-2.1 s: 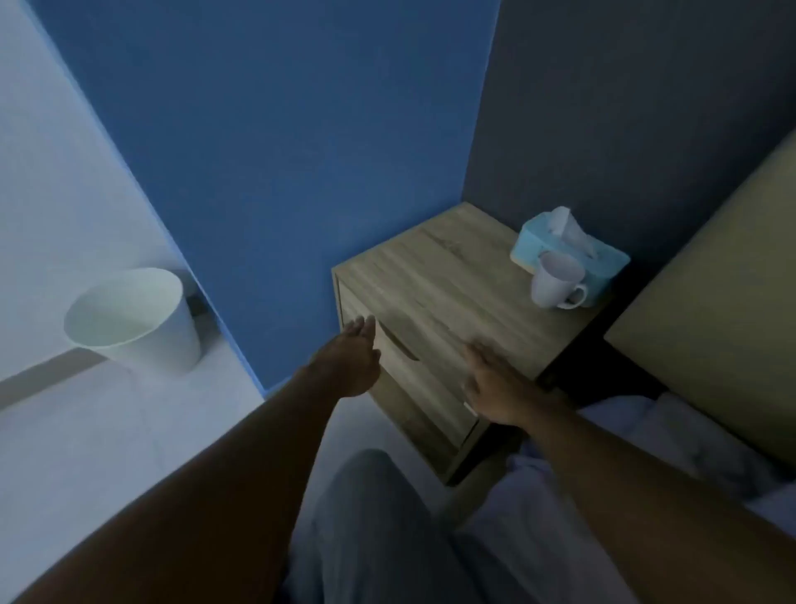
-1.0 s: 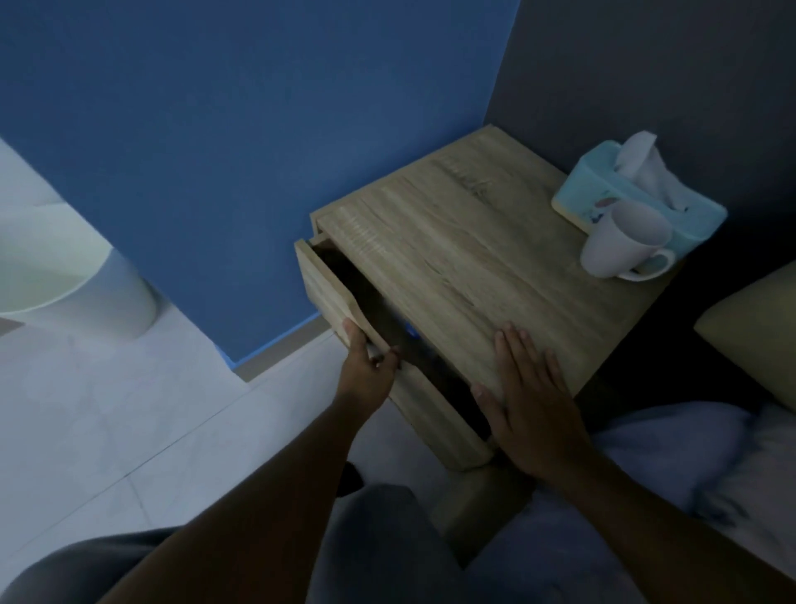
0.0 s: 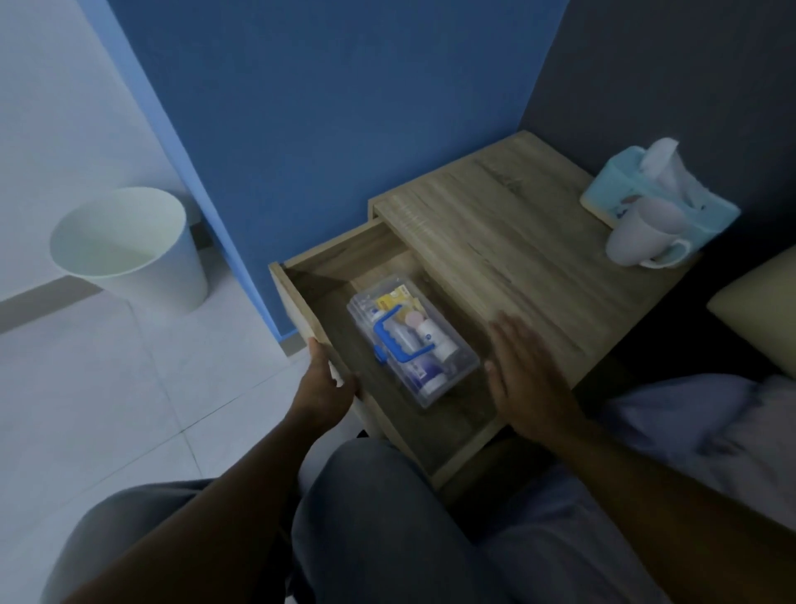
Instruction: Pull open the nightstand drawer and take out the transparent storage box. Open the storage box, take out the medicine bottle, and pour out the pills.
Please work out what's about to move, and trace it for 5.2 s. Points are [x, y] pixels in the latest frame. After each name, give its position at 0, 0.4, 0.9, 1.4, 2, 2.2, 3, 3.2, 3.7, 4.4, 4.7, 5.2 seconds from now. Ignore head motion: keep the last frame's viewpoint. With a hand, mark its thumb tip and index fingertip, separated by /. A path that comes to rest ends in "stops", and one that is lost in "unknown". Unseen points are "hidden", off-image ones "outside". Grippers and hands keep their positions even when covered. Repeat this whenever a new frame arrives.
wooden nightstand drawer: [379, 359] [407, 352] stops
transparent storage box with blue handle: [412, 339] [412, 339] [401, 323] [426, 244] [473, 195] [473, 191] [465, 191] [466, 187] [473, 199] [467, 206] [466, 205] [494, 193]
small clear pill container: hidden hidden hidden hidden hidden hidden hidden hidden [468, 180] [464, 178] [466, 176] [505, 142]
round pink lid: hidden hidden hidden hidden hidden hidden hidden hidden [469, 175] [464, 174] [466, 171] [511, 135]
left hand: [361, 373]/[325, 329] [376, 311]/[367, 271] [373, 288]/[368, 284] [355, 192]/[341, 193] [423, 167]/[415, 166] [417, 169]/[399, 160] [436, 227]/[426, 212] [437, 225]/[418, 195] [407, 232]/[422, 175] [407, 238]/[423, 187] [409, 241]/[423, 183] [497, 125]/[511, 149]
right hand: [489, 364]/[493, 325] [435, 359]/[476, 328] [435, 348]/[467, 340] [472, 249]/[488, 248] [526, 190]/[542, 195] [526, 189]/[548, 187] [481, 244]/[521, 174] [486, 240]/[520, 175] [597, 136]/[600, 114] [463, 182]/[460, 169] [466, 182]/[467, 168] [505, 142]/[502, 130]

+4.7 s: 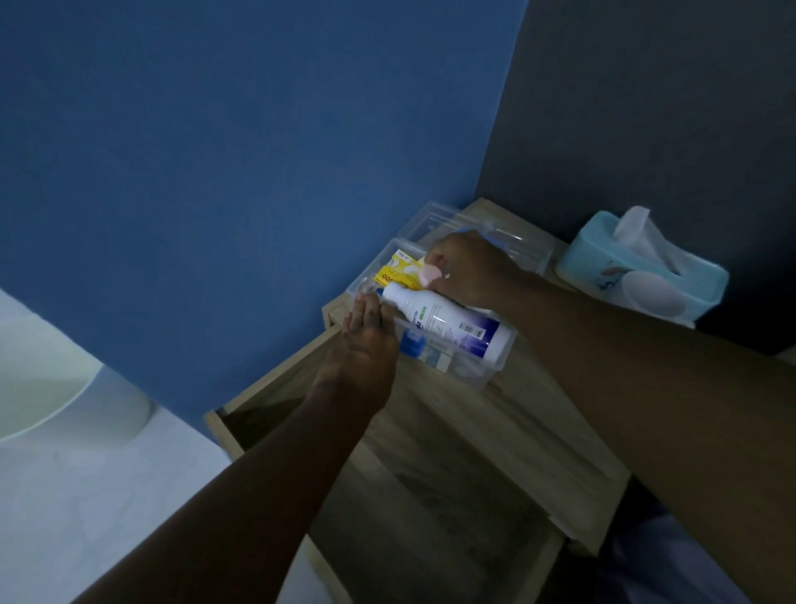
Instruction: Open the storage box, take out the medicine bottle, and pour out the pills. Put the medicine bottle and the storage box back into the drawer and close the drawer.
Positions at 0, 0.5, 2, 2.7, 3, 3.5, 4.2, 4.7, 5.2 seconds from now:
transparent storage box with blue handle: [435, 311] [461, 316] stops
small clear pill container: [430, 278] [475, 275] [579, 327] [557, 397] [548, 417] [544, 403] stops
round pink lid: [429, 273] [482, 268] [608, 310] [610, 392] [589, 432] stops
white mug: [652, 299] [652, 299] [652, 299] [652, 299] [652, 299] [652, 299] [651, 312] [635, 309] [613, 332]
left hand: [375, 361]/[382, 291] [463, 254]/[484, 275] [561, 300]/[597, 322] [586, 408]/[563, 377] [566, 417]/[556, 403] [564, 414]/[543, 377] [530, 458]/[518, 407] [531, 457]/[523, 401] [525, 459]/[516, 402]
right hand: [431, 282]/[429, 264] [476, 271]/[469, 252] [618, 341]/[570, 265] [600, 400]/[617, 394] [583, 440]/[591, 439] [592, 458]/[595, 416] [651, 334]/[665, 302] [615, 335]/[661, 282] [598, 363]/[625, 286]

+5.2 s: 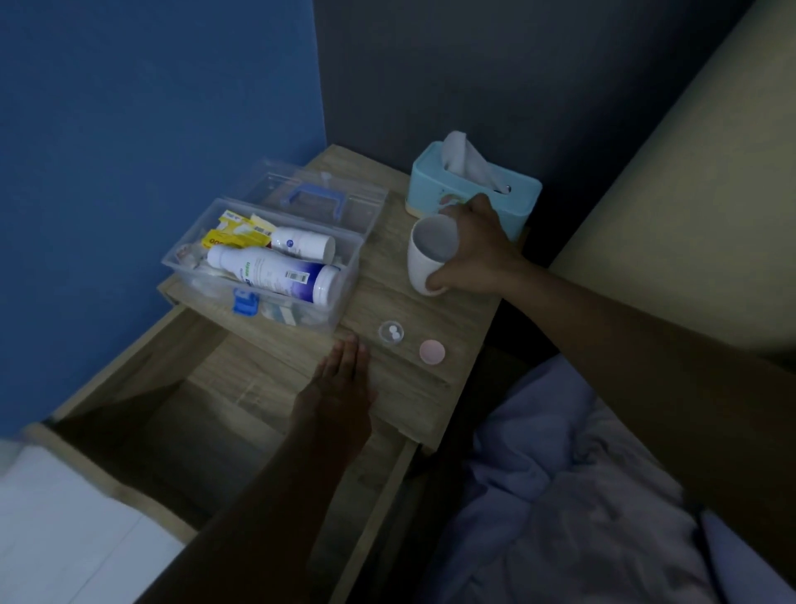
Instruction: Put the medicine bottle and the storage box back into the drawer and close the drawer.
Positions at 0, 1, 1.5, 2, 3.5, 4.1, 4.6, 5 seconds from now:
transparent storage box with blue handle: [267, 262] [267, 262] [270, 268] [247, 259] [239, 267] [227, 265] [222, 263] [211, 263]
white mug: [434, 254] [422, 291] stops
left hand: [375, 387]/[364, 337] [219, 358]/[212, 334] [210, 321]/[191, 254] [186, 323]/[162, 243] [245, 318]/[229, 295] [229, 291]/[227, 282] [279, 322]/[224, 286] [175, 259]/[152, 249]
right hand: [426, 285]/[444, 209] [346, 243]/[360, 203] [332, 204]/[343, 217] [292, 212]/[324, 197] [309, 300]/[308, 264] [309, 298]/[306, 261] [310, 298]/[307, 260] [308, 242]/[318, 231]

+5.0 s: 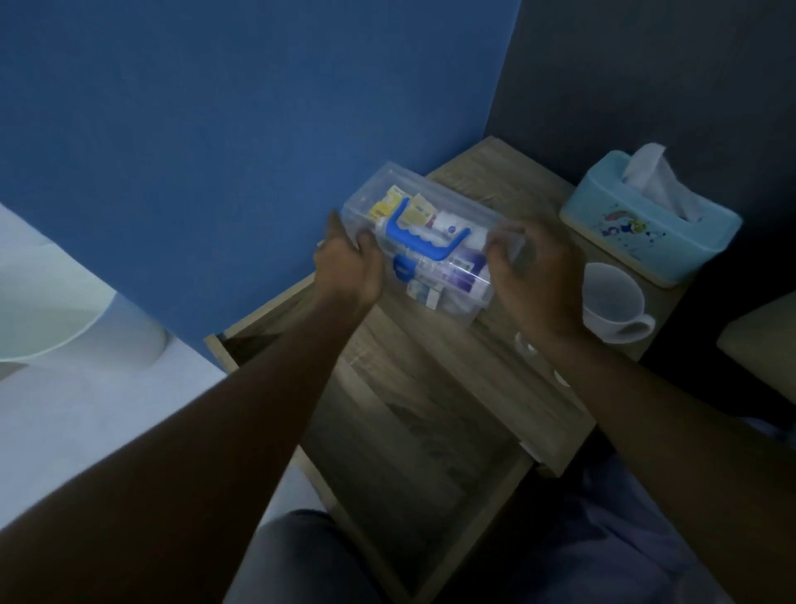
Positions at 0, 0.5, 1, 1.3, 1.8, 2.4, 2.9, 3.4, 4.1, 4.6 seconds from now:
wooden nightstand drawer: [383, 433] [383, 433] [383, 433] [383, 433] [383, 433] [383, 433] [350, 426] [377, 402] [407, 375] [410, 368]
transparent storage box with blue handle: [430, 240] [423, 247] [356, 366] [321, 443] [362, 412] [331, 448] [331, 448] [331, 448] hidden hidden
left hand: [361, 225]/[338, 210] [364, 198]/[346, 221] [292, 252]/[284, 284] [300, 314]/[289, 335] [352, 354]/[338, 345] [326, 358]/[309, 327] [297, 433]/[251, 382] [340, 405]/[298, 356] [404, 347]/[354, 309] [409, 341]/[376, 298]
right hand: [491, 235]/[497, 226] [479, 235]/[519, 222] [422, 326]/[484, 298] [393, 415]/[441, 378] [403, 427]/[460, 399] [404, 433]/[454, 389] [476, 415]/[474, 363] [483, 408]/[473, 365] [482, 403]/[476, 358] [481, 403]/[475, 358]

